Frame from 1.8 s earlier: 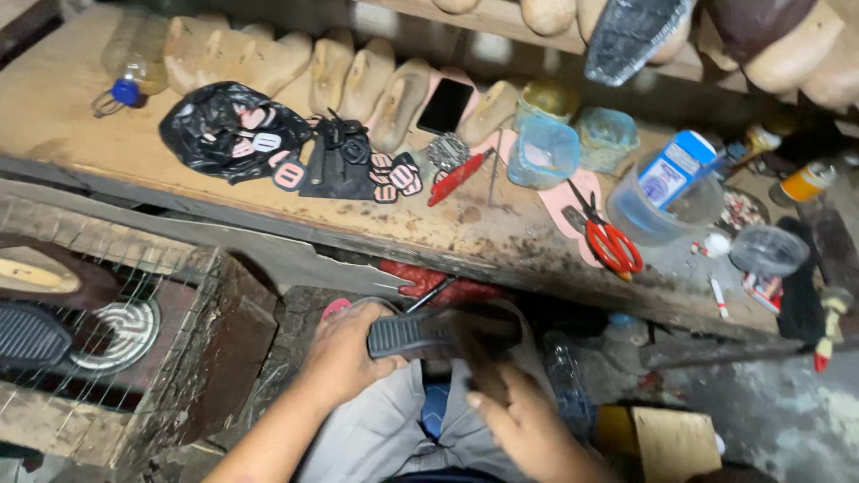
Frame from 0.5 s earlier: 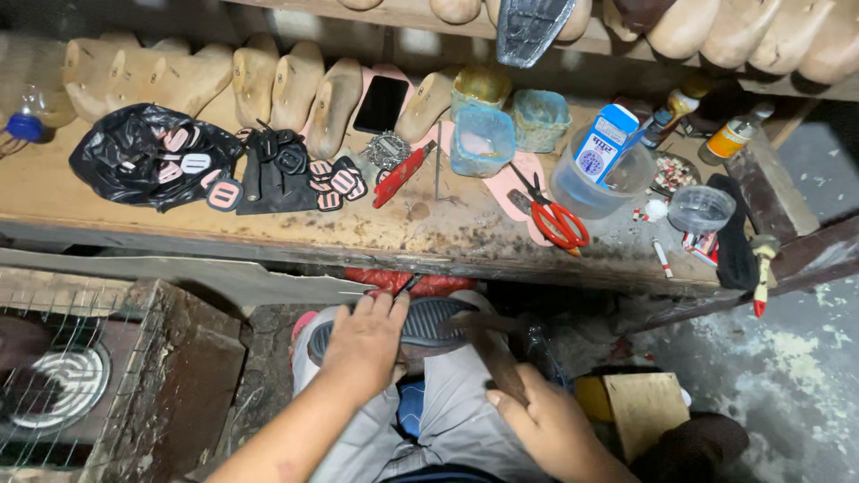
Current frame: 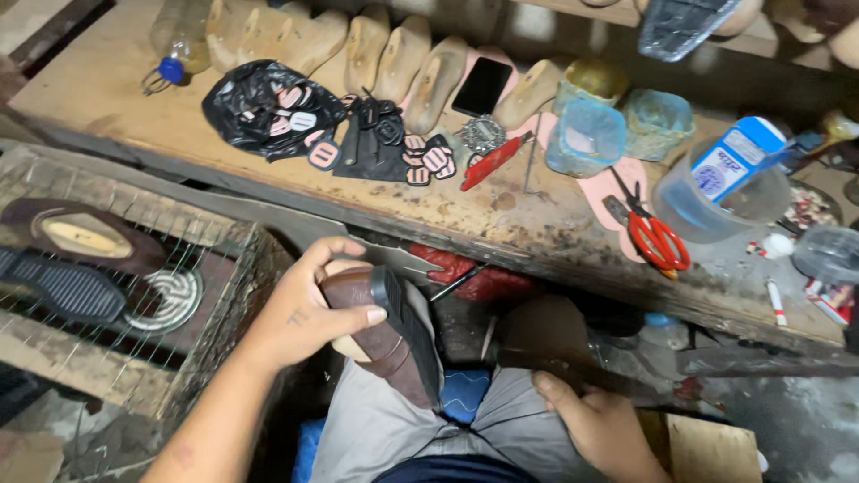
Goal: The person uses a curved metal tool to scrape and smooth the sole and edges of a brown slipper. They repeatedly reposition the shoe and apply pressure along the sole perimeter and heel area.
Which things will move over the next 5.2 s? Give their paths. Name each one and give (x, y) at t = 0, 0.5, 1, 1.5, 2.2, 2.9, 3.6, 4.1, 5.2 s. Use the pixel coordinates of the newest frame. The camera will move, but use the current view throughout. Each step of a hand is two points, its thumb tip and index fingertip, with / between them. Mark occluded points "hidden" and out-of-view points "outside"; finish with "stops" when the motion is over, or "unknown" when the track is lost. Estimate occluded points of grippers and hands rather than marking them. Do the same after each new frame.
brown slipper with black sole on a wooden last: (385, 329) (371, 366) (361, 356) (361, 350) (359, 330) (358, 328) (356, 313) (345, 326) (322, 290)
curved metal hammer with wooden handle: (550, 360) (455, 343) (442, 321) (437, 294) (432, 288) (409, 278) (402, 259) (431, 287) (430, 338)
left hand: (374, 316)/(363, 263) (374, 266)/(372, 286) (374, 284)/(368, 287) (377, 282)/(369, 285) (365, 250)/(359, 272) (364, 247)/(359, 266) (356, 228)/(356, 252) (351, 292)/(350, 263) (343, 315)/(330, 258)
right hand: (543, 381)/(550, 389) (426, 351)/(441, 368) (411, 331)/(438, 355) (403, 318)/(415, 323) (399, 304)/(406, 296) (374, 286)/(384, 279) (370, 263)/(386, 259) (383, 298)/(397, 290) (391, 322)/(409, 319)

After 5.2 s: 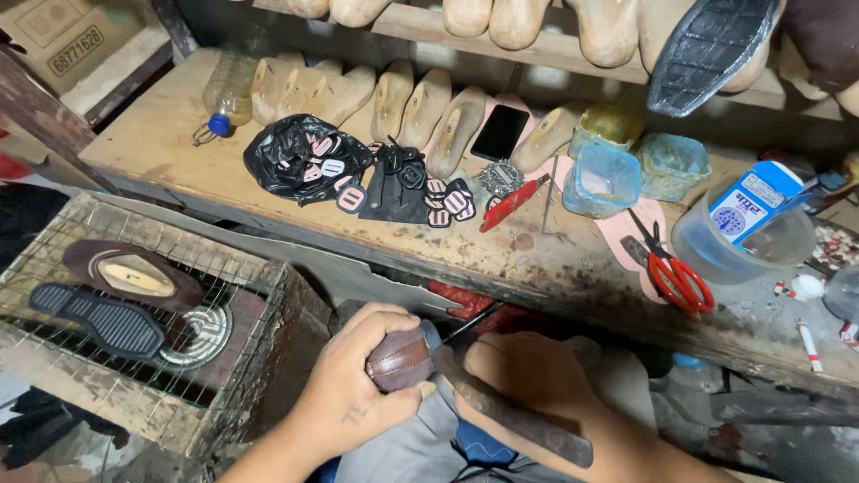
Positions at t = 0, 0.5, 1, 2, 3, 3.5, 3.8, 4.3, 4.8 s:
brown slipper with black sole on a wooden last: (403, 362) (414, 385) (406, 394) (385, 349) (388, 340) (387, 328) (384, 340) (374, 316) (385, 343)
curved metal hammer with wooden handle: (513, 413) (532, 411) (514, 378) (488, 440) (468, 423) (458, 410) (465, 393) (454, 365) (473, 360)
left hand: (425, 391)/(412, 327) (428, 421)/(427, 357) (417, 429)/(420, 365) (366, 357)/(394, 339) (374, 365)/(397, 350) (371, 353)/(395, 333) (371, 365)/(394, 344) (358, 341)/(380, 322) (369, 368)/(392, 346)
right hand: (469, 394)/(486, 389) (474, 415)/(490, 399) (460, 403)/(483, 392) (437, 413)/(453, 420) (439, 421)/(460, 419) (425, 408)/(427, 399) (423, 409)/(443, 405) (409, 376)/(427, 376) (423, 396)/(442, 390)

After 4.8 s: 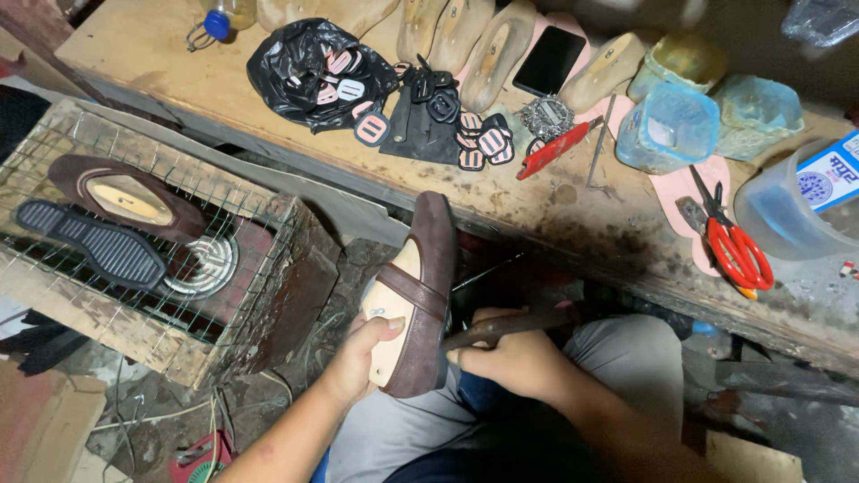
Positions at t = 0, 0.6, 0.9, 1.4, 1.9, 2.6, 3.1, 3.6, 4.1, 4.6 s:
brown slipper with black sole on a wooden last: (413, 298) (418, 319) (408, 394) (415, 372) (424, 387) (416, 363) (423, 375) (420, 354) (427, 352) (444, 333)
curved metal hammer with wooden handle: (510, 325) (503, 392) (503, 415) (495, 355) (513, 381) (512, 335) (507, 333) (502, 287) (488, 246) (535, 324)
left hand: (397, 324)/(420, 301) (393, 346)/(425, 314) (402, 303)/(392, 281) (413, 285)/(389, 270) (427, 302)/(406, 288) (421, 284)/(402, 268) (425, 278)/(416, 274) (401, 248)/(417, 269) (409, 246)/(427, 262) (477, 378)/(451, 304)
right hand: (453, 357)/(474, 353) (457, 405)/(477, 372) (469, 435)/(469, 411) (451, 391)/(464, 380) (465, 411)/(486, 401) (443, 361)/(467, 351) (450, 358)/(474, 352) (447, 315)/(466, 309) (446, 252)/(454, 249) (521, 321)/(524, 324)

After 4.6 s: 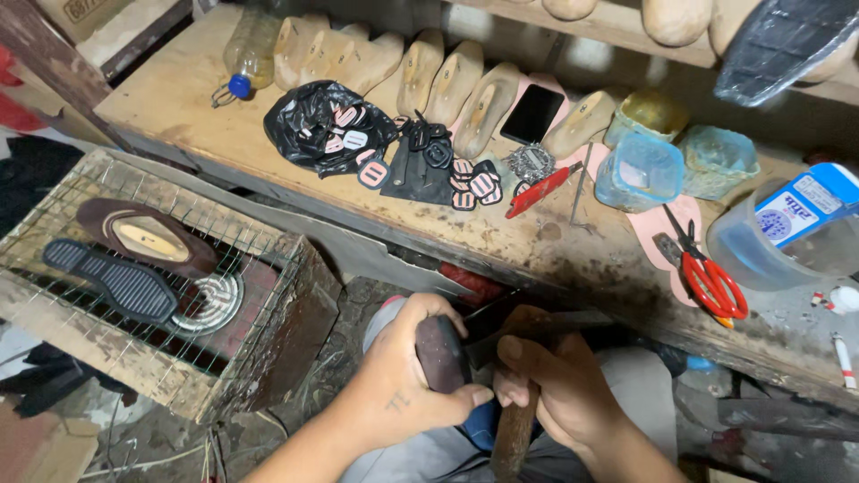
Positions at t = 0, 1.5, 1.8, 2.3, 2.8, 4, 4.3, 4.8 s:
brown slipper with black sole on a wooden last: (443, 357) (360, 325) (373, 345) (399, 382) (386, 403) (380, 369) (381, 368) (377, 360)
curved metal hammer with wooden handle: (526, 349) (512, 383) (497, 394) (457, 299) (436, 374) (458, 400) (468, 406) (486, 398)
left hand: (474, 400)/(449, 331) (317, 293)/(338, 268) (265, 367)/(336, 325) (361, 366)/(373, 322) (359, 384)/(348, 336) (366, 333)/(354, 295) (372, 331)/(359, 291) (354, 318)/(343, 289)
right hand: (513, 346)/(517, 350) (493, 401)/(489, 392) (486, 360)/(482, 361) (445, 313)/(441, 302) (437, 406)/(441, 379) (437, 398)/(435, 390) (442, 400)/(442, 390) (459, 405)/(463, 390)

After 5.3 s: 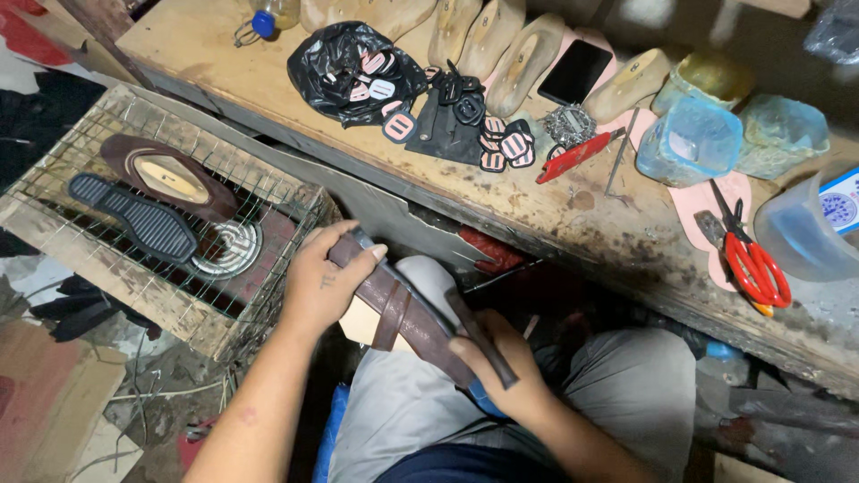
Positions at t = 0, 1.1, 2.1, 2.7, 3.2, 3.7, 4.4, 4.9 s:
brown slipper with black sole on a wooden last: (396, 310) (401, 307) (410, 313) (398, 305) (409, 313) (423, 368) (427, 359) (425, 359)
curved metal hammer with wooden handle: (481, 337) (491, 376) (492, 357) (517, 397) (480, 319) (506, 389) (500, 378) (498, 383)
left hand: (382, 251)/(358, 221) (391, 264)/(369, 219) (406, 278)/(383, 231) (386, 262)/(366, 219) (407, 270)/(386, 227) (418, 309)/(419, 276) (427, 301)/(425, 274) (425, 300)/(426, 277)
right hand: (453, 343)/(464, 336) (456, 368)/(474, 371) (462, 353)/(474, 363) (481, 386)/(499, 390) (449, 330)/(460, 326) (473, 388)/(483, 390) (466, 375)/(483, 384) (465, 378)/(484, 387)

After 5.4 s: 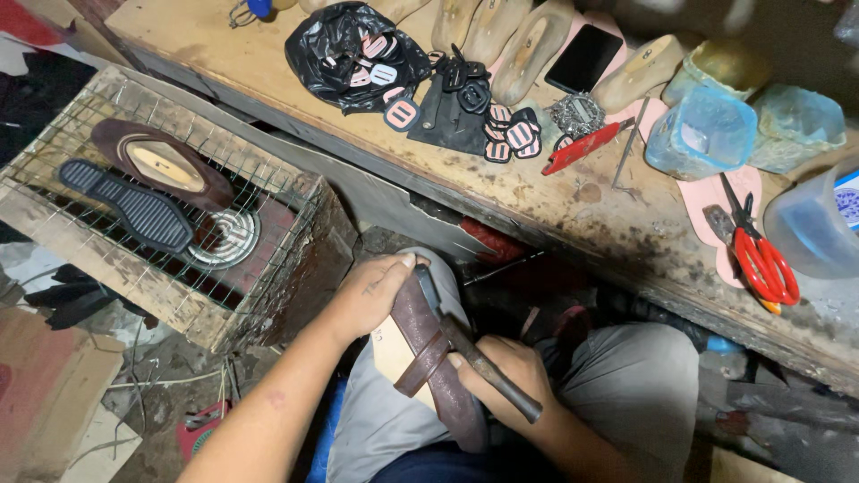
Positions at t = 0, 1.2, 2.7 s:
brown slipper with black sole on a wooden last: (424, 356) (432, 351) (446, 346)
curved metal hammer with wooden handle: (490, 369) (476, 300) (510, 289)
left hand: (411, 260)/(425, 263) (414, 258)/(425, 256) (472, 246)/(469, 267)
right hand: (455, 367)/(468, 366) (442, 295)/(454, 292) (481, 307)/(507, 302)

